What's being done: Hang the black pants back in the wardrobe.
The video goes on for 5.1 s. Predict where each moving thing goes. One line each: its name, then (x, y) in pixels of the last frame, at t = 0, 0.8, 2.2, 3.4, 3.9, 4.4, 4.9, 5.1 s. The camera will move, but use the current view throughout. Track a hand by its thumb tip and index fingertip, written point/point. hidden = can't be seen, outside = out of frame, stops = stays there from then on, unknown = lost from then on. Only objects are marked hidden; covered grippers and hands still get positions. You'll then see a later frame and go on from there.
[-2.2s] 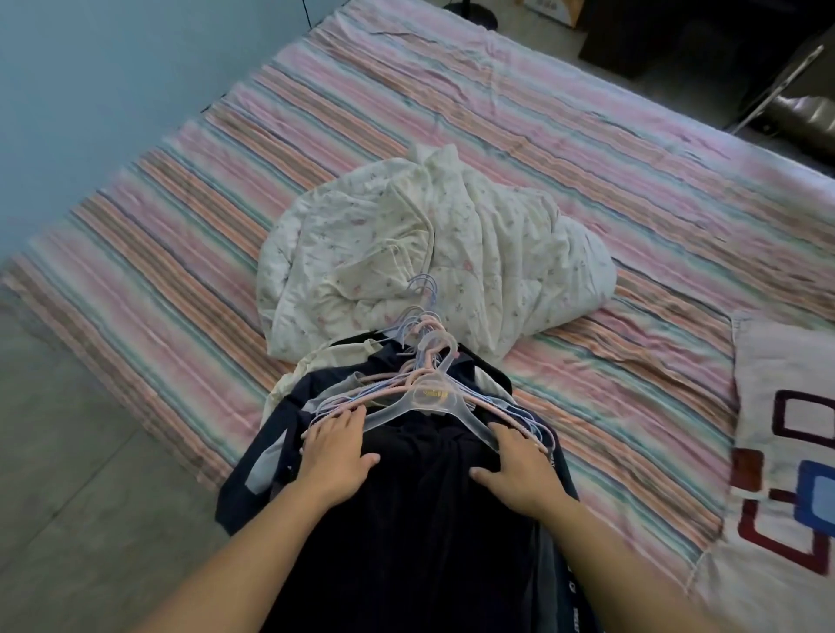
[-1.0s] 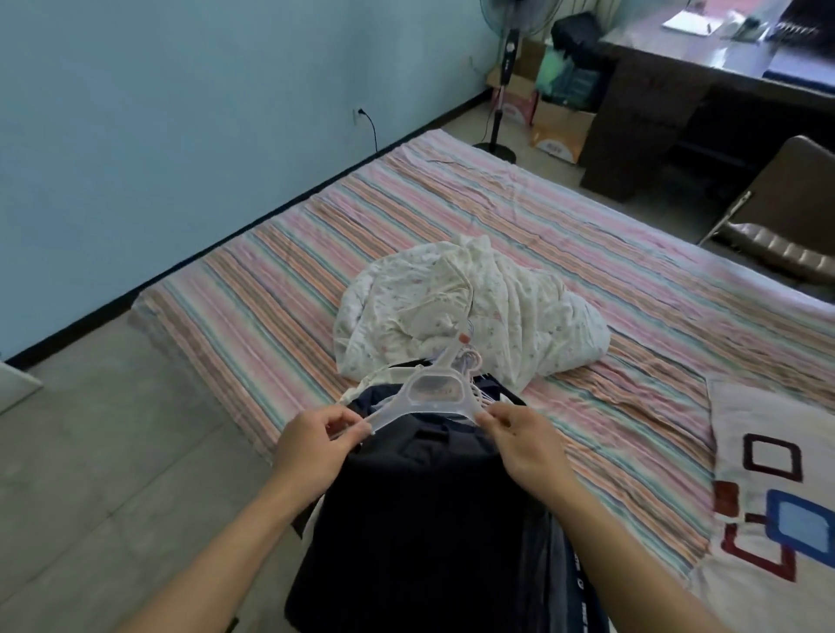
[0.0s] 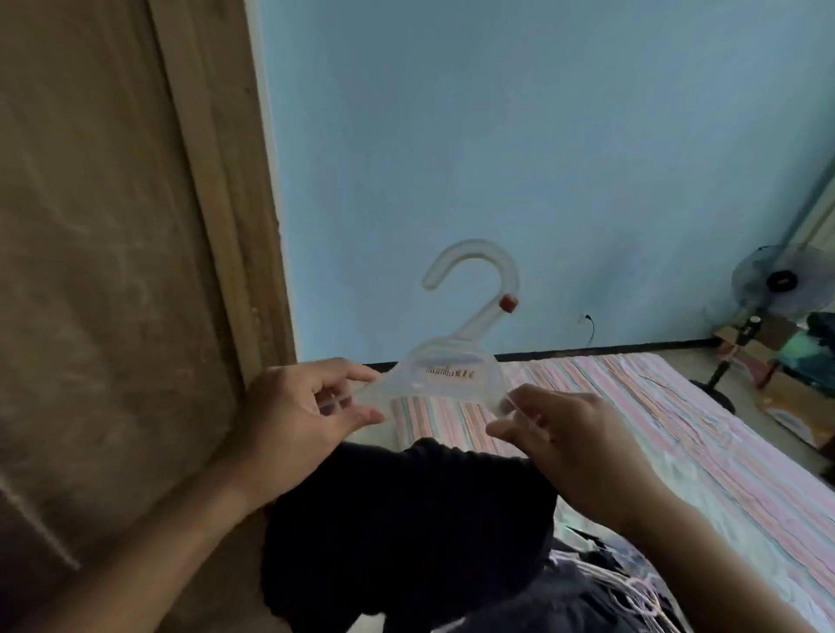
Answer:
black pants on clear plastic hanger: (411, 522) outside outside outside outside hidden hidden hidden
left hand: (387, 415)/(384, 374) outside unknown
right hand: (490, 424)/(499, 418) (23, 429)/(40, 420) outside outside (102, 512)/(87, 446) (404, 499)/(400, 448) (549, 544)/(549, 508) (592, 574)/(598, 541)

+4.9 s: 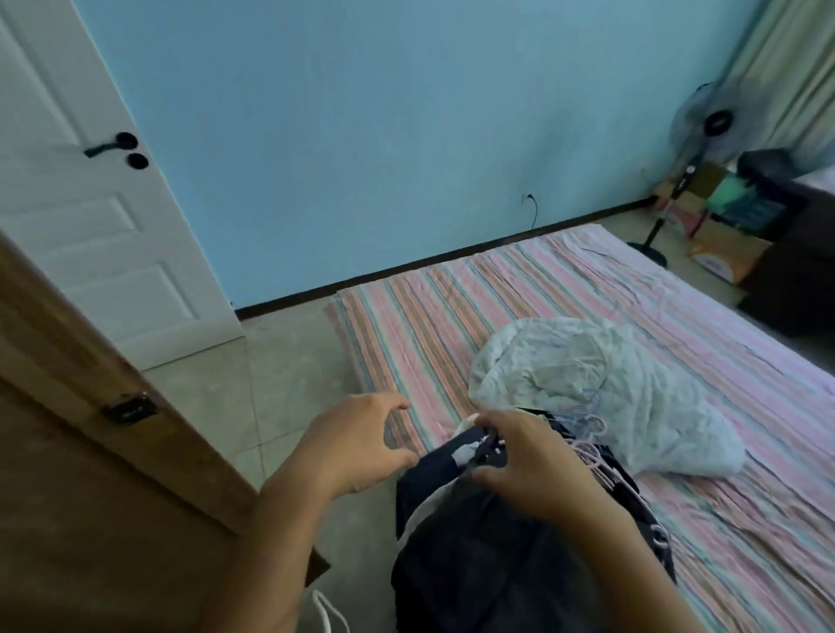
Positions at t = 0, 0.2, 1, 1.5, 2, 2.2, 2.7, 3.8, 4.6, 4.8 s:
black pants on pink plastic hanger: (496, 561) (496, 561) (496, 561) (496, 561) (496, 561) (496, 561) (577, 500) (577, 517) (264, 594) (207, 579)
left hand: (424, 451)/(413, 390) (469, 458)/(469, 403) (552, 480)/(557, 449) (556, 451)/(554, 439) (540, 451)/(535, 435) (535, 455)/(533, 432) (532, 446)/(529, 434) (470, 404)/(474, 402) (226, 406)/(223, 394) (115, 419)/(114, 401)
right hand: (472, 470)/(471, 428) (520, 487)/(526, 447) (627, 546)/(647, 522) (660, 497)/(668, 489) (633, 501)/(640, 489) (624, 504)/(641, 479) (634, 495)/(637, 500) (621, 442)/(623, 453) (385, 388)/(375, 399) (301, 370)/(301, 380)

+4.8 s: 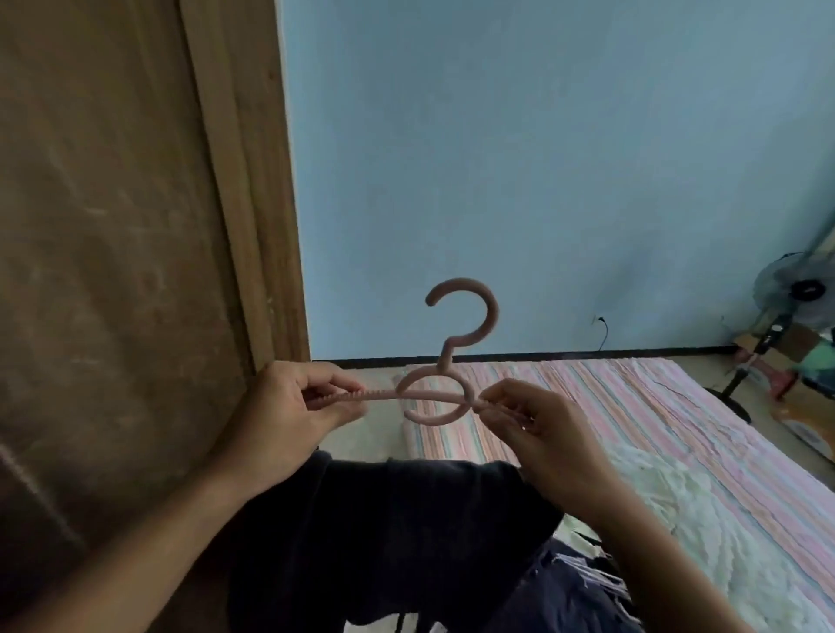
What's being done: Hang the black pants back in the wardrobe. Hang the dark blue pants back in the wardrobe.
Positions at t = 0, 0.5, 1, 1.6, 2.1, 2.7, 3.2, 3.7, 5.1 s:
black pants on pink plastic hanger: (398, 535) (281, 554) outside outside outside outside outside outside outside
left hand: (371, 404)/(375, 393) (179, 422)/(183, 404) outside outside outside unknown
right hand: (477, 410)/(477, 416) (306, 383)/(303, 395) outside outside outside outside outside outside (132, 429)/(154, 392)

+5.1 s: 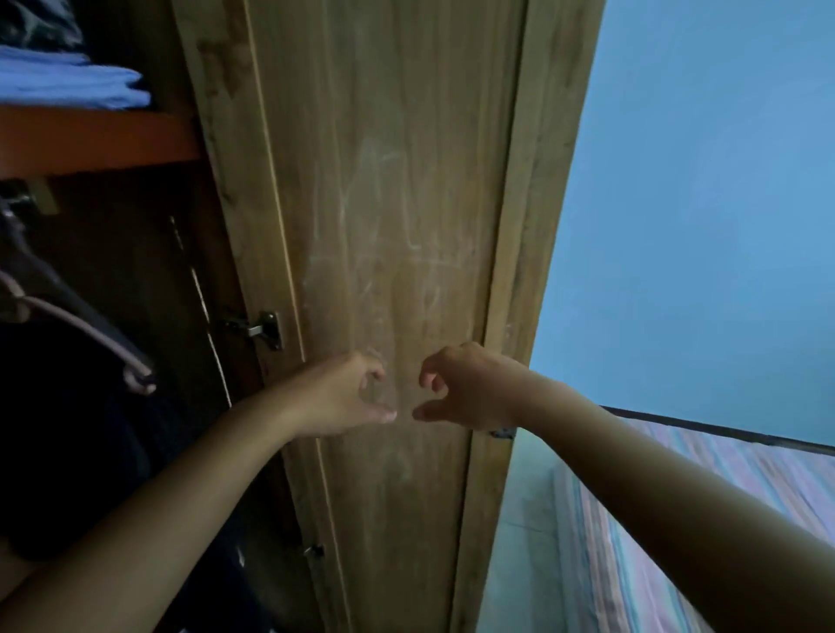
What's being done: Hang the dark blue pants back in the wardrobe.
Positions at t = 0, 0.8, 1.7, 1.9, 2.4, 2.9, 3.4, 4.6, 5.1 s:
left hand: (402, 409)/(390, 363) (656, 492)/(659, 447) outside outside outside outside outside outside outside
right hand: (410, 409)/(417, 384) (709, 499)/(724, 468) outside outside outside outside outside outside outside

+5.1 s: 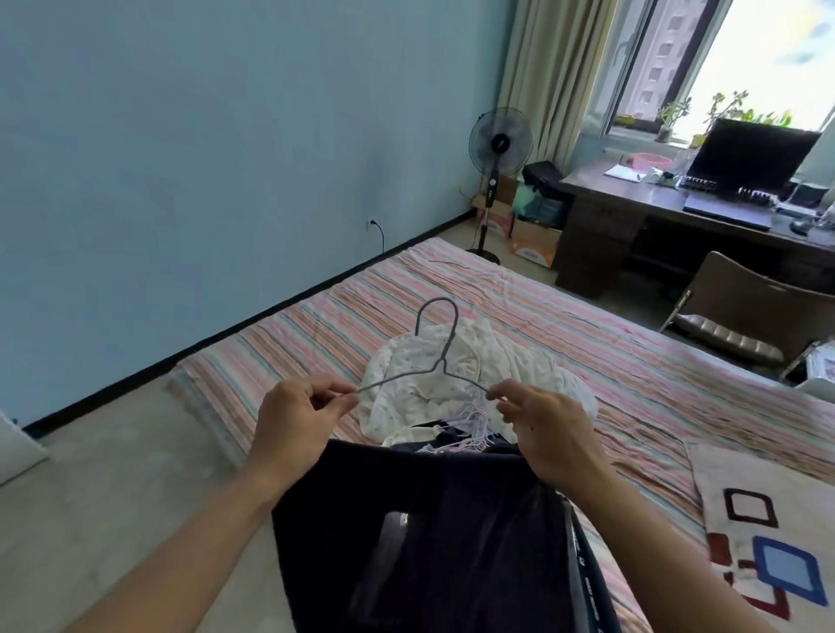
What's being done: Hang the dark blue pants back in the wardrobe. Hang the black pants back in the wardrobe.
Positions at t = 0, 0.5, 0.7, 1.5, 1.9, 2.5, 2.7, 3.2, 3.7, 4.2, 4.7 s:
dark blue pants on wire hanger: (424, 535) (320, 481) (246, 499) outside hidden hidden hidden hidden hidden hidden hidden
left hand: (361, 398)/(361, 394) (103, 341)/(94, 338) outside unknown
right hand: (510, 411)/(485, 397) (335, 314)/(303, 309) (219, 278)/(175, 285) unknown

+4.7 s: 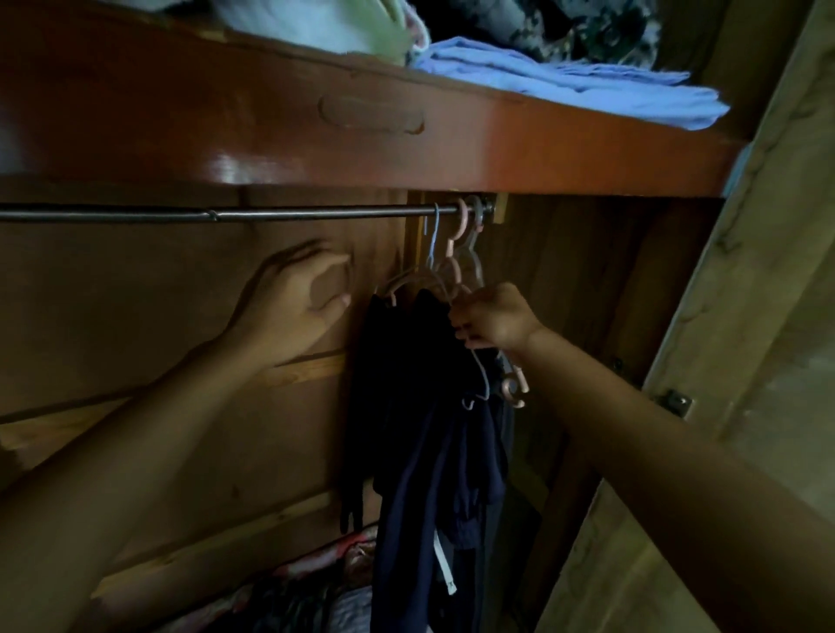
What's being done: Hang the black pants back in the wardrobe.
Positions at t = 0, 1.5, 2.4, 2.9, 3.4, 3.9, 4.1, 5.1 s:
dark blue pants on wire hanger: (431, 450) (503, 497) hidden hidden hidden hidden hidden hidden
left hand: (346, 296)/(348, 253) outside unknown
right hand: (458, 319)/(452, 316) outside unknown

